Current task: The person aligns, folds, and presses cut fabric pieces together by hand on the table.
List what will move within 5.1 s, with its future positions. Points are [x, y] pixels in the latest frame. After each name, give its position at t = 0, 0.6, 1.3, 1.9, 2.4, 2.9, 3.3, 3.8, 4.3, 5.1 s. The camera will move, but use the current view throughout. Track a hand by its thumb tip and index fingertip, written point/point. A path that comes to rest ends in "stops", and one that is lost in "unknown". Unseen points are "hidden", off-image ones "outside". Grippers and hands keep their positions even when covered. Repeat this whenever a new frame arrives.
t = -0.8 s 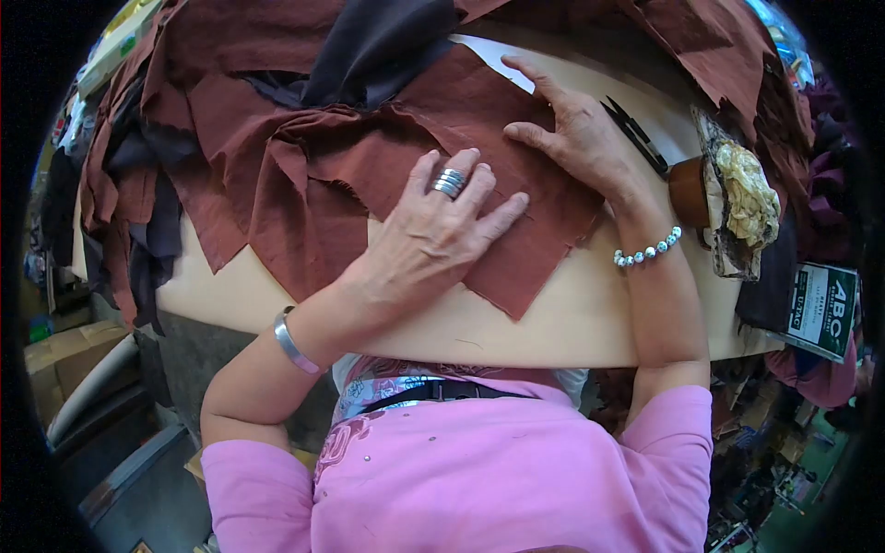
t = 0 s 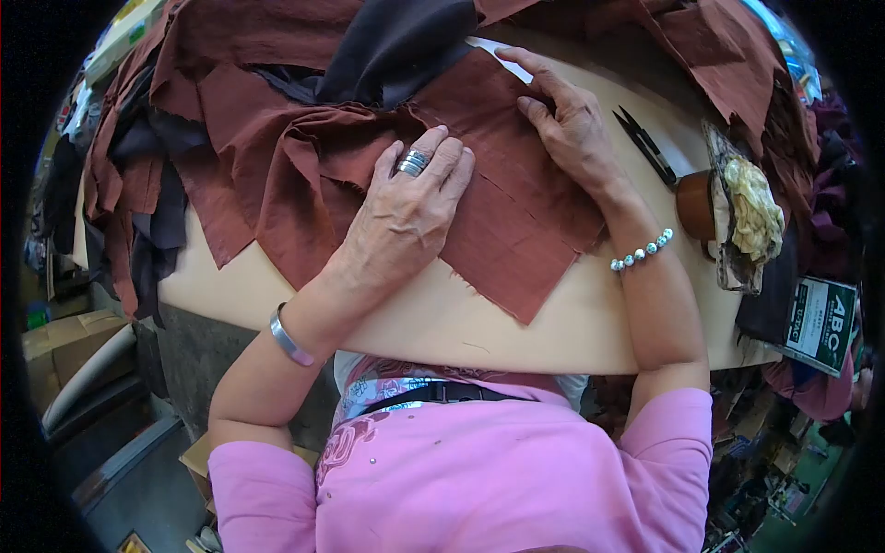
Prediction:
rust-brown fabric garment piece with dark lining: [380, 135] [384, 141] [393, 142] [386, 142] [384, 142] [393, 143] [398, 141] [385, 149] [386, 148] [396, 149]
left hand: [441, 197]/[464, 153] [450, 211]/[472, 168] [443, 197]/[466, 155] [436, 188]/[455, 150] [442, 209]/[473, 176] [434, 194]/[454, 165] [440, 194]/[471, 161] [415, 157]/[433, 135] [416, 131]/[418, 111] [395, 117]/[412, 97]
right hand: [519, 99]/[503, 48] [540, 123]/[519, 71] [519, 112]/[502, 57] [516, 112]/[500, 62] [516, 110]/[497, 59] [514, 106]/[510, 49] [518, 103]/[513, 49] [502, 162]/[475, 98] [490, 185]/[436, 146] [481, 182]/[442, 151]

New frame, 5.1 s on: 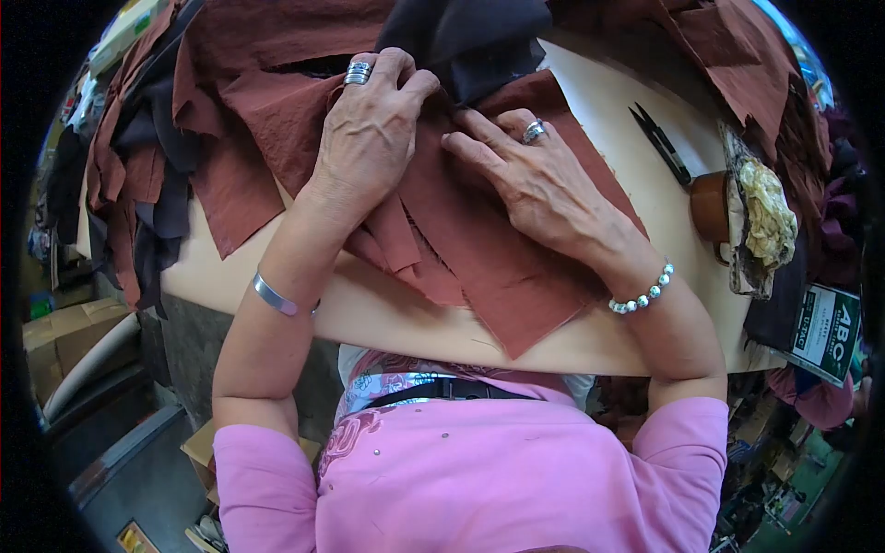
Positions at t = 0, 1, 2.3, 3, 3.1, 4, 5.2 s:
rust-brown fabric garment piece with dark lining: [408, 138] [415, 144] [438, 150] [407, 151] [407, 152] [422, 155] [285, 124]
left hand: [407, 106]/[425, 85] [414, 111]/[433, 94] [449, 136]/[464, 114] [435, 210]/[446, 213] [435, 203]/[447, 203] [463, 252]/[467, 234] unknown
right hand: [495, 175]/[456, 142] [483, 168]/[436, 127] [596, 300]/[577, 279] [551, 62]/[545, 40] [555, 59]/[549, 35] [562, 54]/[556, 33] [610, 140]/[595, 1]

